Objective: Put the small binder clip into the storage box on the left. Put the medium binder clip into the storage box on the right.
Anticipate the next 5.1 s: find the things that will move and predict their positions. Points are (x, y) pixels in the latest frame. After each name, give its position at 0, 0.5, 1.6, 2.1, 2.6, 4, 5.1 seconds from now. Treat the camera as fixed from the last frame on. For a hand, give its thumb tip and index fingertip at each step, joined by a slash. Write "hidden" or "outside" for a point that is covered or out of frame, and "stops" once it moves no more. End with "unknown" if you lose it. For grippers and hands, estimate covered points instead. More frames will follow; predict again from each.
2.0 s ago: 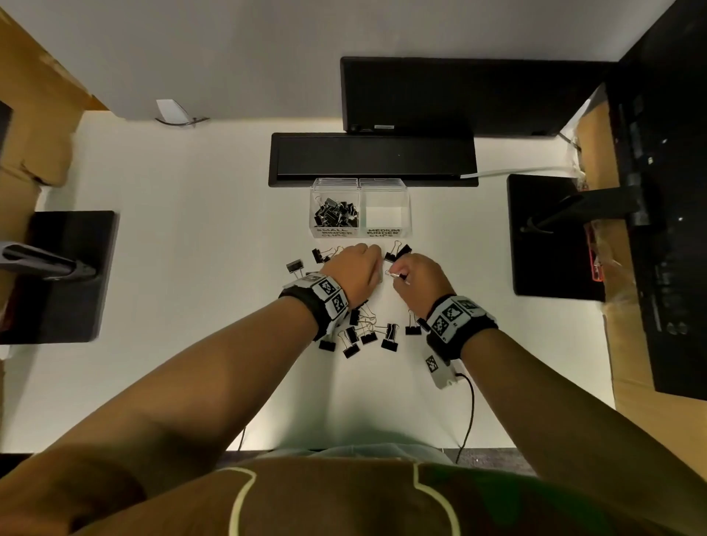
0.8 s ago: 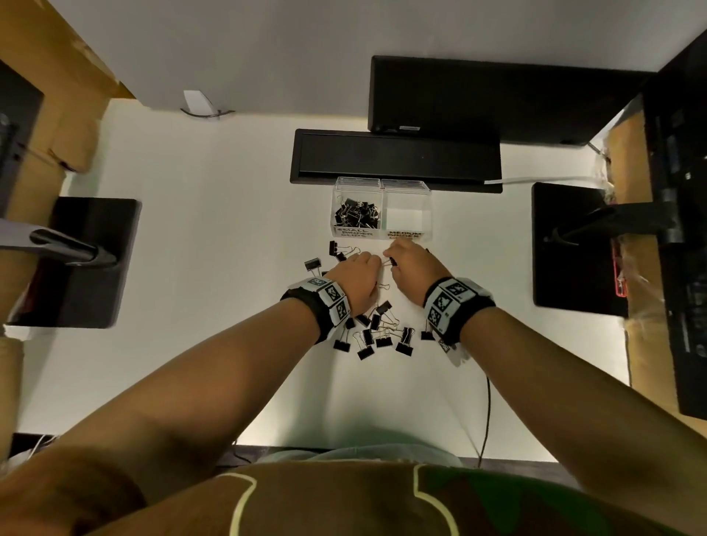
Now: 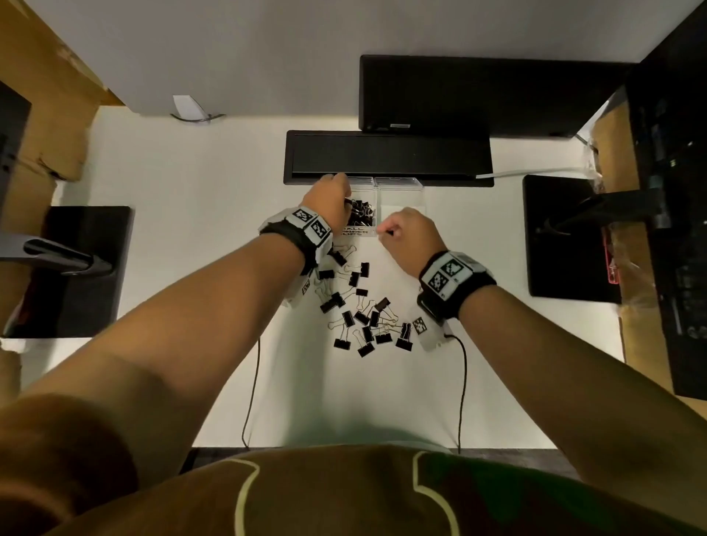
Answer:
medium black binder clip: (310, 264) (310, 264) (310, 264) (310, 264) (310, 264) (312, 264) (326, 274)
left hand: (346, 202)/(346, 194) (338, 267)/(341, 260) (352, 296)/(342, 292) (382, 301)/(390, 308) (391, 340)/(387, 329) (300, 252)/(309, 247) (319, 280)/(332, 265)
right hand: (385, 229)/(378, 229) (374, 220)/(361, 213) (408, 319)/(395, 314) (444, 331)/(446, 318) (443, 321)/(437, 318) (363, 278)/(345, 257) (404, 263)/(399, 248)

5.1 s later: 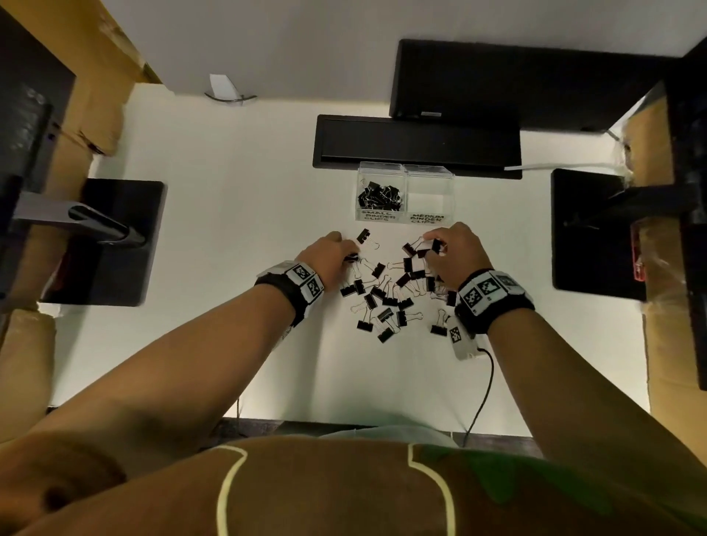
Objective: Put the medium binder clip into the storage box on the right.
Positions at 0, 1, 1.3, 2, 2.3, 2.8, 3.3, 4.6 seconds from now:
medium black binder clip: (351, 257) (354, 250) (395, 201) hidden hidden hidden hidden hidden
medium black binder clip: (436, 245) (449, 191) (429, 201) (429, 201) (429, 201) (429, 201) (429, 201) hidden
medium black binder clip: hidden hidden hidden hidden (415, 280) (415, 277) (414, 271) (411, 217)
left hand: (345, 262)/(357, 248) (356, 253)/(359, 243) (400, 201)/(402, 197) (426, 247)/(439, 239) (405, 287)/(423, 266) (406, 282)/(420, 266) (402, 274)/(416, 267) (418, 223)/(421, 221)
right hand: (430, 249)/(425, 235) (441, 191)/(446, 182) (446, 193)/(448, 181) (429, 297)/(428, 273) (434, 294)/(430, 280) (452, 206)/(453, 201) (442, 268)/(435, 256) (464, 220)/(453, 207)

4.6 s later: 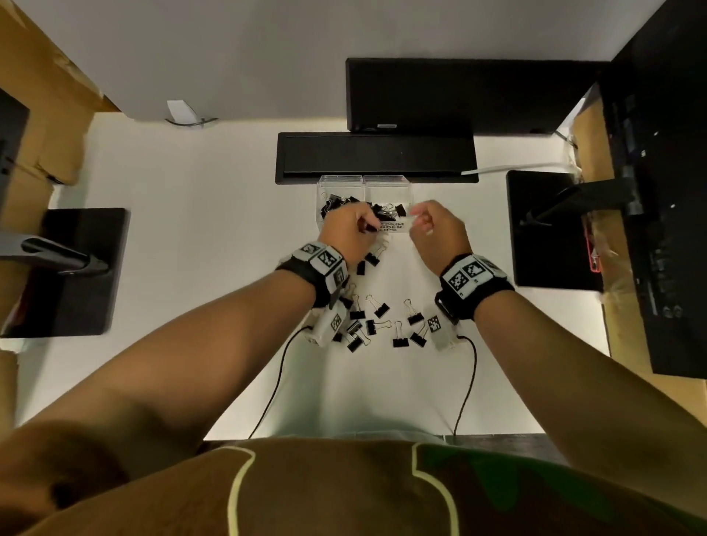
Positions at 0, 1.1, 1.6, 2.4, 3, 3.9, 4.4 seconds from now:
medium black binder clip: (372, 260) (372, 260) (372, 260) (372, 260) (372, 260) (411, 239) hidden
medium black binder clip: (400, 343) (400, 343) (400, 343) (400, 343) (394, 280) hidden hidden
medium black binder clip: (418, 339) (418, 342) (414, 301) hidden hidden hidden hidden
medium black binder clip: hidden hidden hidden hidden (359, 295) (387, 199) hidden
left hand: (376, 232)/(378, 230) (371, 310)/(391, 305) (361, 287)/(373, 285) (365, 314)/(374, 297) (351, 295)/(361, 292) (388, 198)/(390, 192) (320, 226)/(328, 227)
right hand: (420, 226)/(409, 214) (416, 348)/(409, 335) (407, 302)/(401, 295) (392, 260)/(387, 255) (392, 284)/(386, 257) (410, 248)/(410, 234) (390, 205)/(384, 188)

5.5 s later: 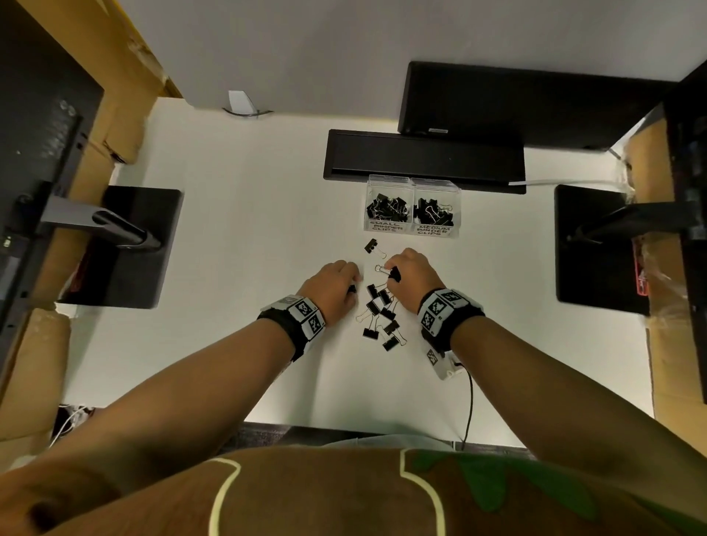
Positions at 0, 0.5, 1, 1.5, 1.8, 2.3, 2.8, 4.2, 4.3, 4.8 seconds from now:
medium black binder clip: (371, 245) (371, 245) (371, 259) (367, 267) (369, 266) (414, 199) hidden hidden hidden hidden
medium black binder clip: (394, 274) (449, 208) hidden hidden hidden hidden hidden hidden hidden hidden
medium black binder clip: hidden hidden (374, 291) (403, 262) hidden hidden hidden hidden hidden hidden
medium black binder clip: (370, 334) (370, 334) (370, 334) (370, 334) (370, 334) (370, 334) (370, 334) (372, 332) (372, 329) (374, 312)
medium black binder clip: hidden hidden hidden hidden hidden hidden hidden (422, 278) (433, 245) (440, 212)
left hand: (350, 292)/(356, 279) (362, 277)/(370, 256) (358, 266)/(372, 249) (353, 268)/(365, 260) (358, 270)/(371, 259) (419, 200)/(419, 191) (426, 213)/(437, 203) (365, 329)/(386, 326) (362, 328)/(384, 325) (363, 304)/(373, 296)
right hand: (394, 275)/(387, 264) (439, 208)/(443, 197) (375, 296)/(367, 282) (401, 262)/(399, 254) (442, 190)/(442, 192) (440, 232)/(436, 232) (398, 306)/(396, 289) (415, 280)/(414, 272) (427, 245)/(426, 237) (437, 218)/(431, 199)

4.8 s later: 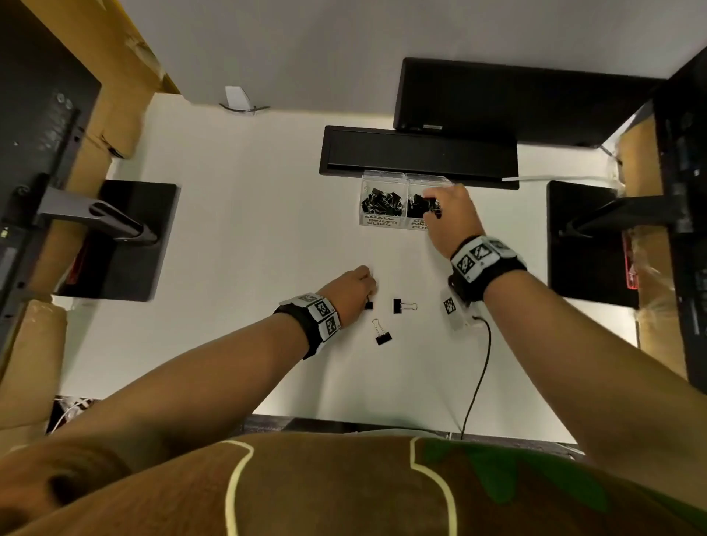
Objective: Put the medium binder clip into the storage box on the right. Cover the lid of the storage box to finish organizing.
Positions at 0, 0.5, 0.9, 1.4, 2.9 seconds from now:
medium black binder clip: (369, 305) (371, 301) (371, 304) (386, 275) hidden
medium black binder clip: (383, 338) (383, 338) (379, 339) (427, 290) hidden
left hand: (358, 297)/(368, 290) (361, 294)/(373, 282) (364, 306)/(378, 297) (390, 276)/(399, 266) (372, 183)/(373, 174)
right hand: (431, 212)/(425, 193) (392, 313)/(384, 299) (383, 337)/(373, 329) (424, 283)/(424, 280) (428, 203)/(418, 201)

